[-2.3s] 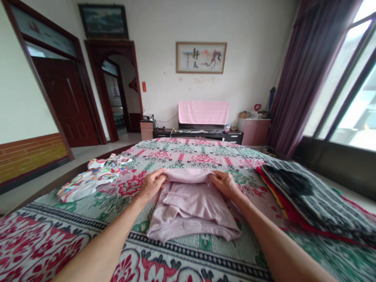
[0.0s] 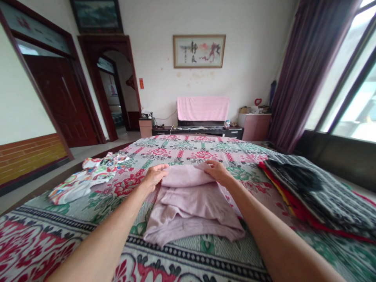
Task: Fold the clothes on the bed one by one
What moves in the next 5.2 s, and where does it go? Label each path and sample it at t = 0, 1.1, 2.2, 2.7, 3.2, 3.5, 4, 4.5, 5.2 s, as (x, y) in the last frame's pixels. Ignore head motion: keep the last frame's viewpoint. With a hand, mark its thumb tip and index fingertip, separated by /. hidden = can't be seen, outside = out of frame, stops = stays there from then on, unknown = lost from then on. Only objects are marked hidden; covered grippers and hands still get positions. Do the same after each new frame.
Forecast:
pale pink shirt: (190, 202) (190, 203) (190, 200) (190, 200) (188, 173) (187, 173) (186, 173) (187, 174) (187, 191)
left hand: (170, 172)/(169, 165) (179, 179)/(179, 173) (149, 205)/(172, 195) (162, 198)/(175, 203) (170, 166)/(166, 166) (166, 175)/(163, 161) (161, 173)/(163, 164) (169, 175)/(163, 180) (165, 183)/(169, 176)
right hand: (205, 169)/(203, 163) (187, 179)/(181, 172) (233, 203)/(209, 194) (221, 192)/(209, 196) (209, 164)/(214, 175) (209, 169)/(211, 175) (211, 166)/(211, 173) (207, 171)/(208, 173) (214, 189)/(208, 182)

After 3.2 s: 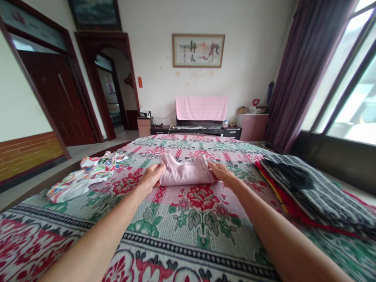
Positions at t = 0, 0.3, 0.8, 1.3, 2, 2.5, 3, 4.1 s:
pale pink shirt: (187, 172) (185, 173) (185, 173) (185, 174) (185, 190) stops
left hand: (168, 165)/(164, 166) (165, 174)/(162, 161) (160, 172)/(162, 164) (168, 175)/(162, 179) (164, 182)/(167, 176) (164, 172)/(163, 176) (164, 169)/(163, 170) (167, 177)/(169, 172)
right hand: (207, 164)/(211, 174) (207, 169)/(209, 175) (209, 166)/(209, 173) (205, 171)/(206, 173) (211, 188)/(206, 182) (199, 177)/(196, 180) (198, 176)/(197, 179) (210, 179)/(207, 179)

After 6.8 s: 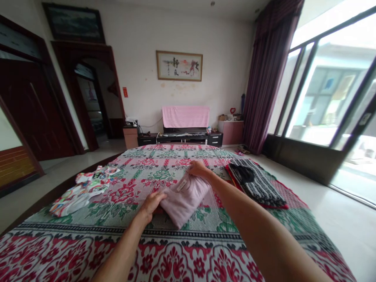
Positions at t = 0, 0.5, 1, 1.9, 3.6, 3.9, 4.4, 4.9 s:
pale pink shirt: (184, 198) (178, 197) (181, 201) (181, 201) (254, 177) (243, 177) stops
left hand: (167, 194)/(166, 196) (163, 203)/(167, 200) (165, 205)/(166, 206) (173, 209)/(169, 213) (168, 200)/(171, 196) (147, 202)/(153, 199) (140, 199)/(145, 194) (78, 207)/(80, 207)
right hand: (189, 170)/(188, 165) (197, 176)/(197, 169) (195, 188)/(197, 193) (195, 193)/(194, 179) (246, 168)/(246, 169) (207, 178)/(202, 174) (191, 188)/(186, 188) (190, 188)/(186, 189)

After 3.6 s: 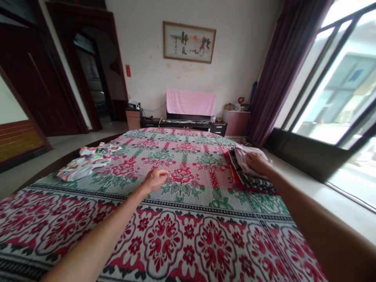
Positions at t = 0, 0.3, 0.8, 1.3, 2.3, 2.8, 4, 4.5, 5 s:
colorful cartoon-print T-shirt: (88, 161) (88, 161) (88, 161) (89, 160) (135, 176) (139, 166) (150, 171) (158, 174) (157, 171)
left hand: (165, 177)/(169, 175) (145, 177)/(151, 176) (139, 174)/(144, 171) (82, 176)/(83, 177) (106, 180)/(116, 172) (102, 156)/(106, 151) (112, 162)/(114, 160) (131, 172)/(132, 170) (135, 175)/(137, 179)
right hand: (245, 155)/(244, 155) (205, 161)/(200, 157) (188, 169)/(184, 169) (187, 169)/(183, 170) (166, 178)/(170, 185) (179, 156)/(177, 161) (181, 162)/(181, 167) (197, 162)/(197, 159) unknown

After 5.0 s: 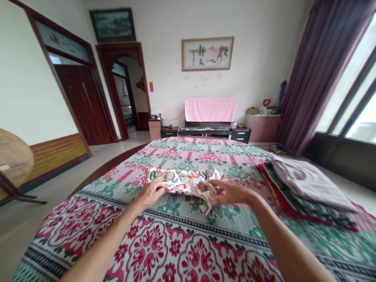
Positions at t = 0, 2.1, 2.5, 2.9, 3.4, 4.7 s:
colorful cartoon-print T-shirt: (183, 184) (194, 141) (202, 145) (202, 217) (198, 178) (198, 181)
left hand: (163, 188)/(165, 192) (147, 104)/(151, 98) (144, 82)/(155, 87) (154, 191)/(154, 191) unknown

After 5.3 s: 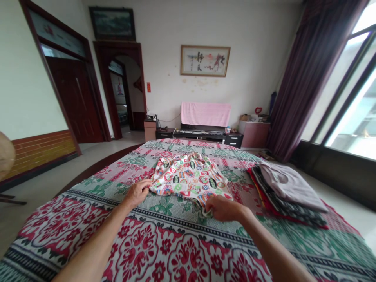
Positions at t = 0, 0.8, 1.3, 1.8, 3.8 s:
colorful cartoon-print T-shirt: (188, 180) (186, 188) (184, 189) (184, 188) (189, 187)
right hand: (216, 216)/(207, 215) (206, 195)/(208, 200) (199, 167)/(199, 169) (210, 155)/(210, 152) (220, 182)/(217, 180)

